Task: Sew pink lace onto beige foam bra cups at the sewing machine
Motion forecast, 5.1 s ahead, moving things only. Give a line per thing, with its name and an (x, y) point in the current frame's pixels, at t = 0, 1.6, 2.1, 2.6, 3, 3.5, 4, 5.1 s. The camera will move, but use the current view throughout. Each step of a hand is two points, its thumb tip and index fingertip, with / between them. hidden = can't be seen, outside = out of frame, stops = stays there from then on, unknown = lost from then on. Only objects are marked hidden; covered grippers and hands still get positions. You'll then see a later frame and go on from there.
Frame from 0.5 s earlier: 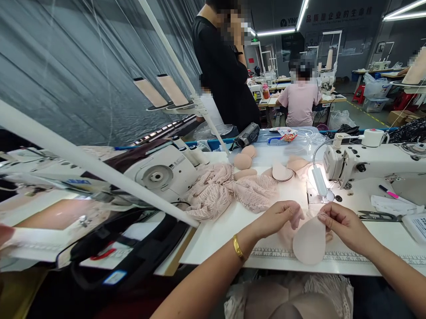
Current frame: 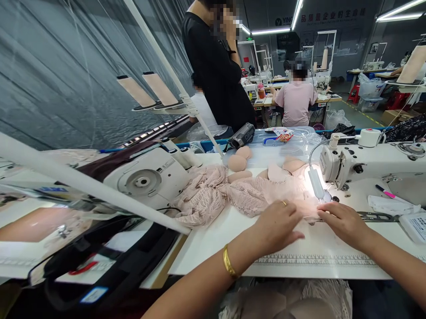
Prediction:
beige foam cup with pink lace: (303, 200) (301, 189) (305, 186) (305, 185) (307, 185) (300, 217) (315, 250) (318, 230)
left hand: (301, 224)/(297, 224) (316, 209)/(315, 212) (319, 204)/(320, 205) (319, 203)/(316, 204) (313, 195)/(312, 200) (325, 258)/(330, 246) (321, 261)/(323, 231) (310, 212)/(313, 209)
right hand: (321, 217)/(315, 219) (332, 209)/(320, 208) (331, 206)/(323, 208) (334, 208)/(323, 209) (332, 207)/(324, 206) (319, 220)/(317, 208) (335, 212)/(318, 205) (326, 229)/(330, 207)

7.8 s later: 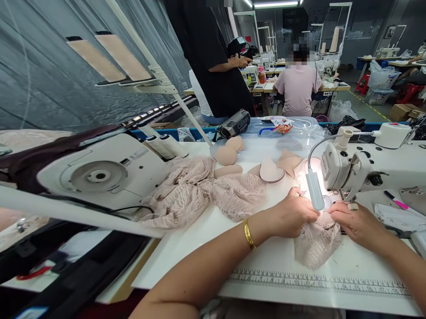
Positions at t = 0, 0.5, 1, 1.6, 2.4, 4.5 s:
beige foam cup with pink lace: (318, 235) (319, 225) (318, 226) (319, 211) (322, 214) (323, 212)
right hand: (341, 215)/(337, 227) (344, 211)/(329, 207) (338, 218)/(326, 224) (339, 211)/(330, 212) (339, 215)/(328, 216) (339, 209)/(336, 206)

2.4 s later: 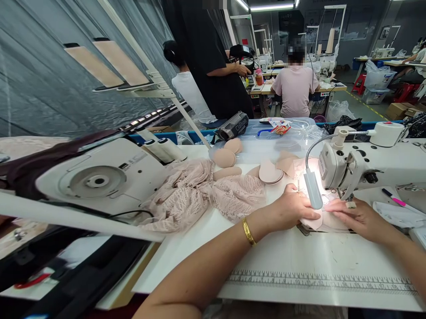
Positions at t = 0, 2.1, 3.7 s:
beige foam cup with pink lace: (321, 214) (322, 211) (306, 191)
right hand: (338, 213)/(327, 215) (338, 207)/(335, 205) (333, 210)/(324, 208)

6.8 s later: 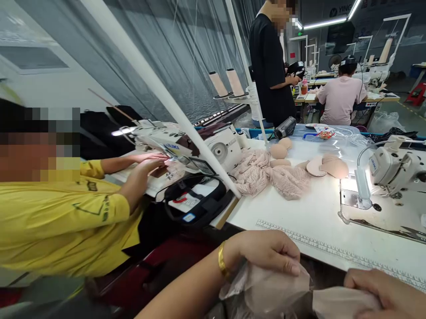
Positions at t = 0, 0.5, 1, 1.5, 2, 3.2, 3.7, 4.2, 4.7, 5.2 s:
pink lace piece: (290, 181) (292, 181) (310, 195) (303, 209) (333, 229) (339, 220) (340, 211) (333, 239) (337, 240) (339, 240)
left hand: (303, 285)/(286, 278) (282, 176)/(283, 178) (317, 184)/(314, 185) (320, 160)/(315, 170) (337, 229)/(336, 208) (346, 234)/(347, 232) (331, 201)/(332, 195) (346, 219)/(344, 204) (315, 179)/(321, 175) (308, 175)/(317, 176)

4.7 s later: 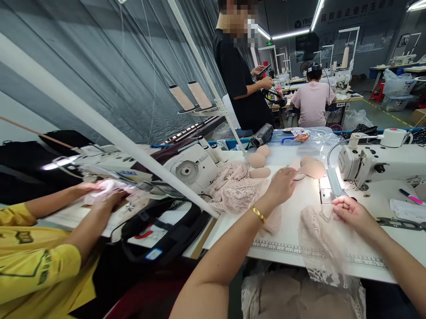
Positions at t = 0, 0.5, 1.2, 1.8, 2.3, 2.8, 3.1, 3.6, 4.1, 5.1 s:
pink lace piece: (322, 241) (324, 241) (321, 240) (321, 239) (326, 241) (327, 252) (328, 251) (302, 190) (300, 193) (299, 192)
beige foam bra cup: (260, 173) (260, 173) (256, 162) (266, 174) (303, 196) (322, 230) (327, 236) (319, 199) (315, 185) (312, 184)
left hand: (295, 183)/(301, 177) (289, 179)/(298, 179) (269, 173)/(265, 168) (277, 175)/(273, 171) (284, 188)/(281, 189) (310, 228)/(306, 213) (326, 224)/(320, 218) (319, 218)/(317, 221) (319, 207)/(320, 213) (331, 206)/(330, 212)
right hand: (332, 205)/(332, 206) (332, 205)/(330, 206) (332, 207)/(329, 209) (331, 206)/(329, 210) (337, 201)/(331, 205) (335, 217)/(332, 210) (344, 217)/(335, 211) (333, 212)/(327, 214) (347, 209)/(335, 211) (346, 210)/(335, 207)

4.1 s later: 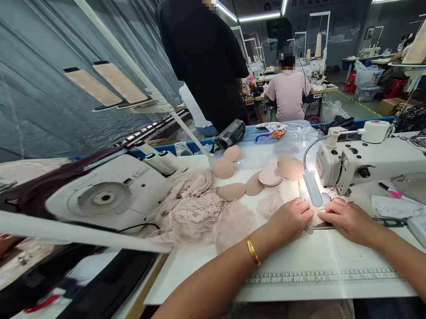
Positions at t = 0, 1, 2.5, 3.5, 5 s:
pink lace piece: (280, 202) (279, 200) (288, 218) (313, 256) (319, 245)
beige foam bra cup: (295, 193) (292, 191) (299, 219) (324, 265) (329, 249)
left hand: (303, 216)/(303, 224) (315, 215)/(315, 220) (317, 252)/(318, 232) (305, 243)/(307, 229) (319, 227)/(321, 220)
right hand: (333, 215)/(320, 218) (332, 215)/(319, 213) (319, 216)/(315, 208) (337, 249)/(335, 220) (339, 247)/(338, 210)

